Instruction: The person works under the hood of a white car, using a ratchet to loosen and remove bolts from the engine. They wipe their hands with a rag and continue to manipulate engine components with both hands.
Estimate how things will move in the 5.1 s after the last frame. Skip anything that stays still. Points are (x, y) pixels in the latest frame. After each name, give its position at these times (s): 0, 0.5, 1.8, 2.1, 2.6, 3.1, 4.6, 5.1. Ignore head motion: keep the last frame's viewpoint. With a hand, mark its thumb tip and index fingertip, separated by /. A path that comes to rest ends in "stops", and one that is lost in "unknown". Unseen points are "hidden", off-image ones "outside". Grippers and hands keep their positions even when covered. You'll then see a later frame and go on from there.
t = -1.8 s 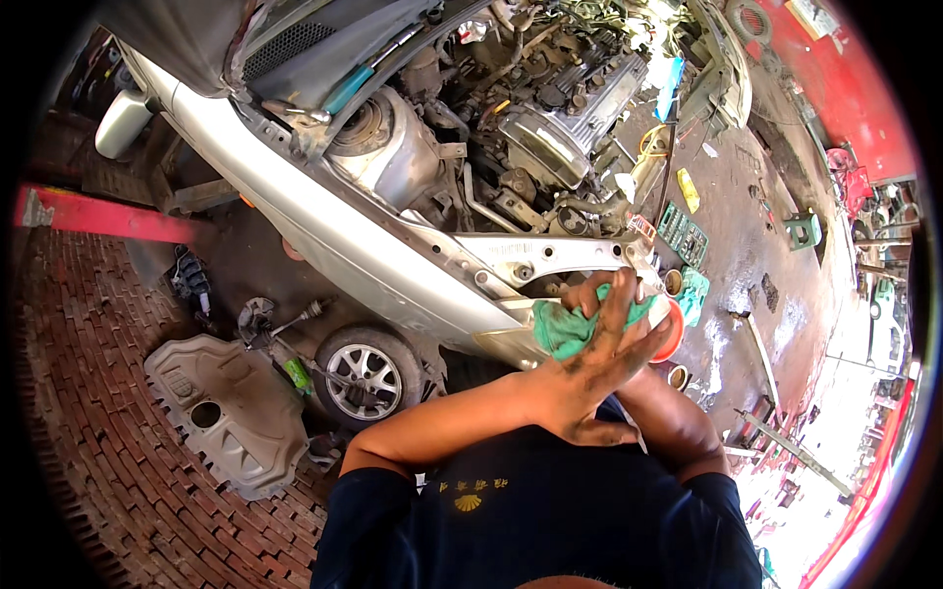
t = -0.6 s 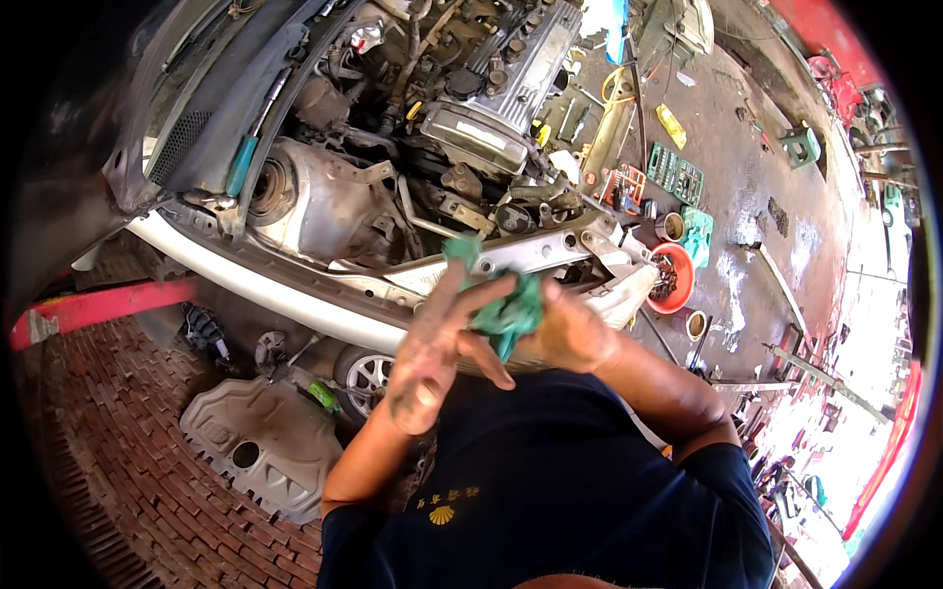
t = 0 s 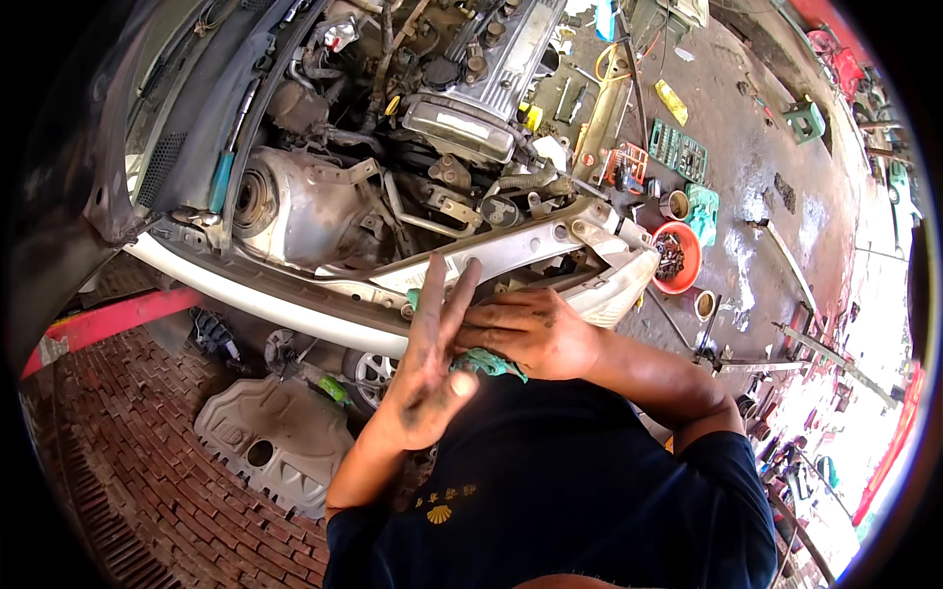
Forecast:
green rag: (483, 361) (472, 350) (484, 300) (492, 310) (487, 305) (477, 316) (743, 366) (604, 274)
left hand: (485, 383)/(434, 258) (482, 382)/(456, 256) (475, 329)/(402, 212) (497, 324)/(451, 224) (479, 311)/(456, 211) (330, 285)/(358, 237) (739, 362)/(748, 340) (606, 270)/(601, 246)
right hand: (487, 364)/(468, 337) (493, 365)/(462, 339) (482, 331)/(467, 294) (476, 349)/(455, 314) (468, 348)/(450, 315) (465, 322)/(451, 276) (700, 289)/(691, 279) (740, 253)/(733, 251)

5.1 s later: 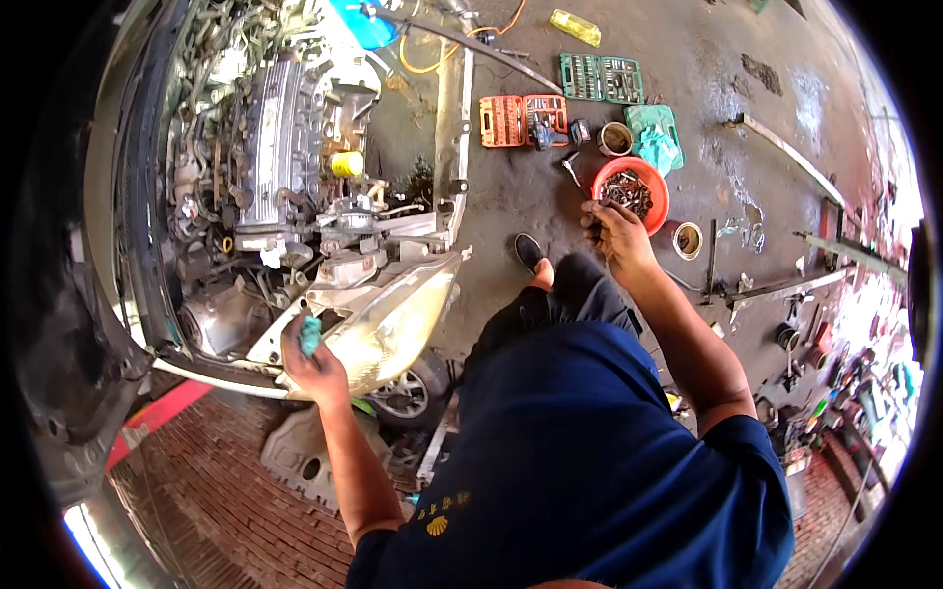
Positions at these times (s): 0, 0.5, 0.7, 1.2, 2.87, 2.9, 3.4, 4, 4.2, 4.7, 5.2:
green rag: (309, 336) (292, 343) (321, 353) (413, 351) (66, 461) hidden (61, 435) (60, 451) (61, 420) (340, 308) (310, 310)
left hand: (309, 333)/(304, 315) (303, 336)/(287, 337) (326, 342)/(321, 344) (407, 328)/(407, 343) (165, 256)/(112, 243) (162, 260)/(108, 248) (155, 360)/(84, 344) (140, 329)/(67, 315) (131, 352)/(62, 342) (339, 283)/(338, 285) (287, 320)/(278, 310)
right hand: (595, 205)/(584, 207) (511, 142)/(506, 151) (484, 111)/(482, 121) (385, 62)/(383, 70) outside outside outside unknown

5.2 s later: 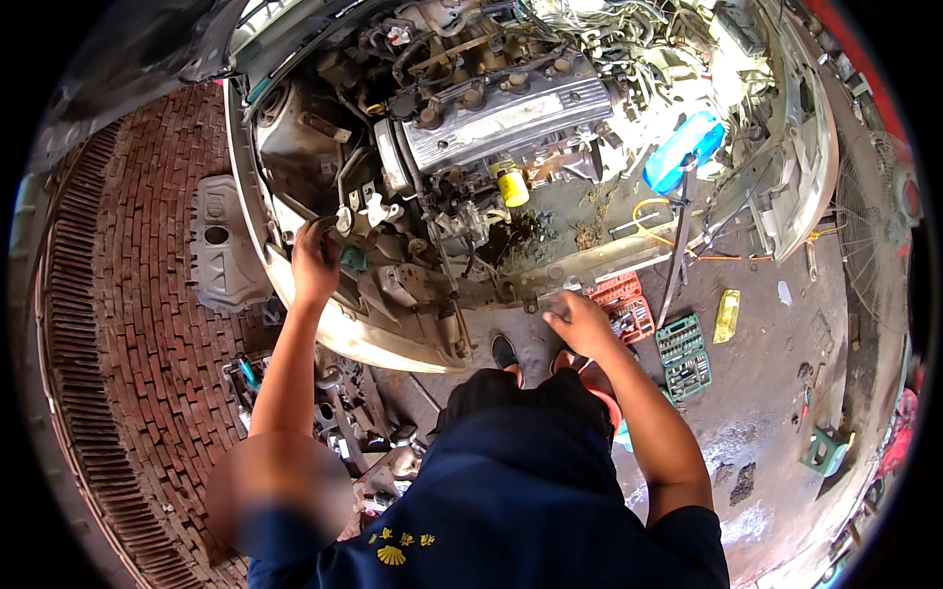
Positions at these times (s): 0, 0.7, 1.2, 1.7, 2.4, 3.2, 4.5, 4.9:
green rag: (351, 258) (359, 257) (365, 252) (372, 250) stops
teal-handled screwdriver: (270, 80) (270, 80) (270, 80) (270, 80) (270, 80) (270, 80) hidden (595, 312)
left hand: (329, 237)/(334, 222) (338, 222)/(332, 222) (340, 217)/(332, 214) (342, 218)/(337, 214) (340, 220)/(335, 214) (358, 220)/(344, 224) stops
right hand: (546, 318)/(557, 300) (653, 395)/(650, 403) (587, 322)/(588, 317) (446, 269)/(457, 246) (482, 256)/(475, 256) (508, 222)/(507, 226) (326, 20)/outside (625, 314)/(622, 311)

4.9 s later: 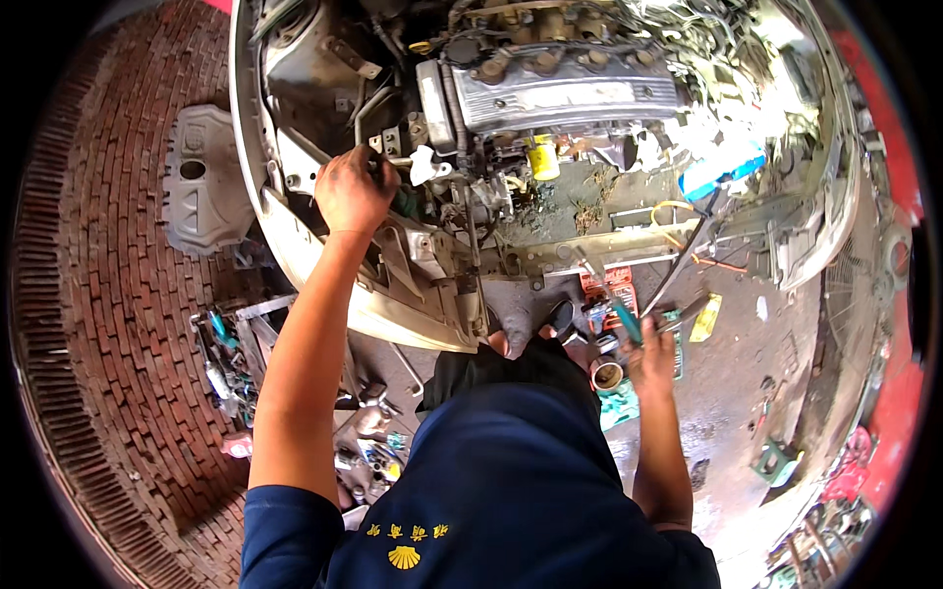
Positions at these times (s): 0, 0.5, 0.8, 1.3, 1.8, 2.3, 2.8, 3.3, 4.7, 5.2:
teal-handled screwdriver: (617, 306) (538, 277) (535, 266) (513, 259) (517, 266) (523, 262) (522, 260) (520, 256) (524, 256) (531, 258)
long metal bolt: hidden (586, 313) (575, 300) (544, 298) (547, 305) (554, 306) (556, 302) (550, 300) hidden hidden
right hand: (651, 315)/(645, 311) (557, 308)/(548, 301) (542, 293)/(536, 288) (517, 287)/(512, 282) (520, 295)/(520, 285) (526, 291)/(529, 285) (530, 287)/(530, 281) (520, 282)/(518, 278) (520, 281)/(532, 269) (534, 286)/(545, 270)

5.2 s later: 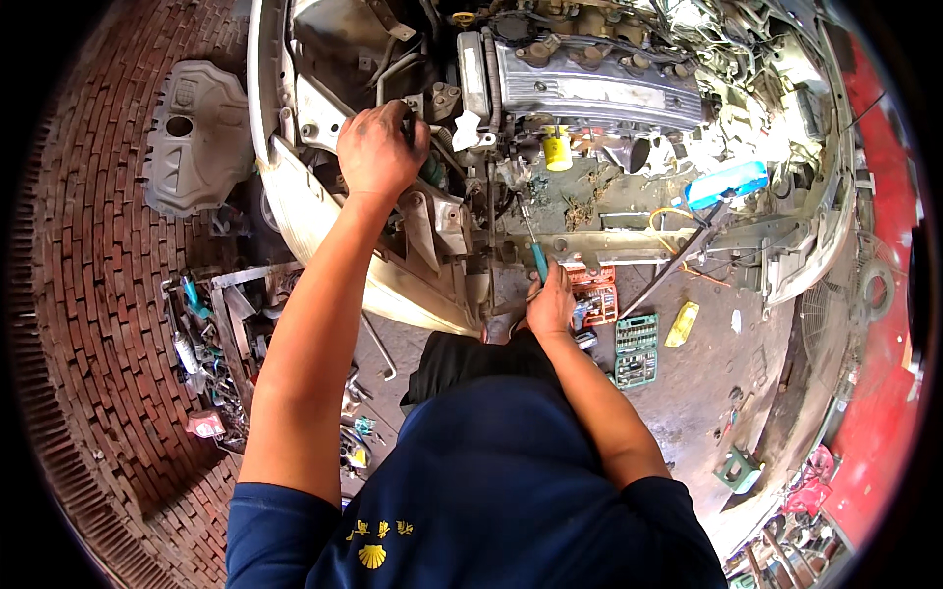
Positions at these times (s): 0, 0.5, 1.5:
green rag: (432, 171) (378, 127) (533, 323)
teal-handled screwdriver: (535, 246) (569, 271) (560, 285)
long metal bolt: hidden (575, 329) (563, 346)
left hand: (418, 119)/(402, 118) (376, 119)/(381, 122) (584, 272)/(558, 292)
right hand: (537, 274)/(549, 259) (584, 304)/(557, 300) (564, 376)/(561, 344)

